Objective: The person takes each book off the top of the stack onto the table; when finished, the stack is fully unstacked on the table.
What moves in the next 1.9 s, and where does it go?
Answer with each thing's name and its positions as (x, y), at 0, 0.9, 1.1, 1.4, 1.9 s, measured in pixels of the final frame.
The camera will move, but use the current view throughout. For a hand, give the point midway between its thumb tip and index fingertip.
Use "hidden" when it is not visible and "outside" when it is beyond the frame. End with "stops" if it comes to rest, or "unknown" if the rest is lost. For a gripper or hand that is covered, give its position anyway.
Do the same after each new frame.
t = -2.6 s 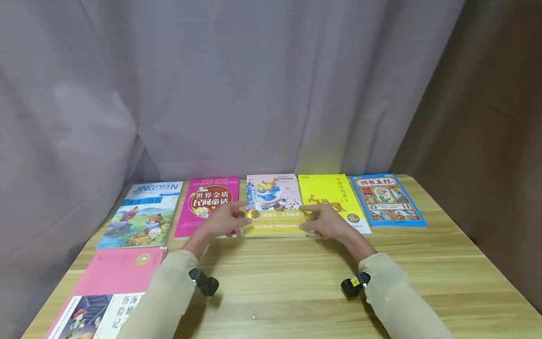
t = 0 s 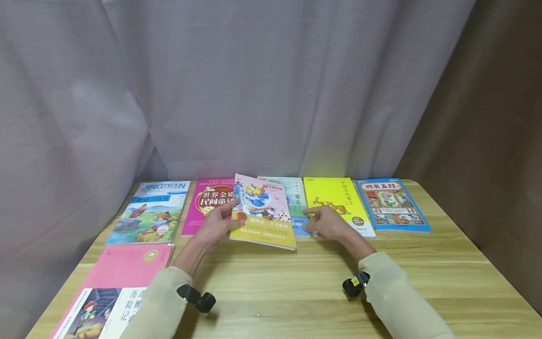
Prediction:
pink and yellow Alice picture book: (262, 211) (240, 211) (231, 223) (223, 250) (215, 289)
left hand: (252, 209) (225, 213) (215, 224) (205, 252) (196, 287)

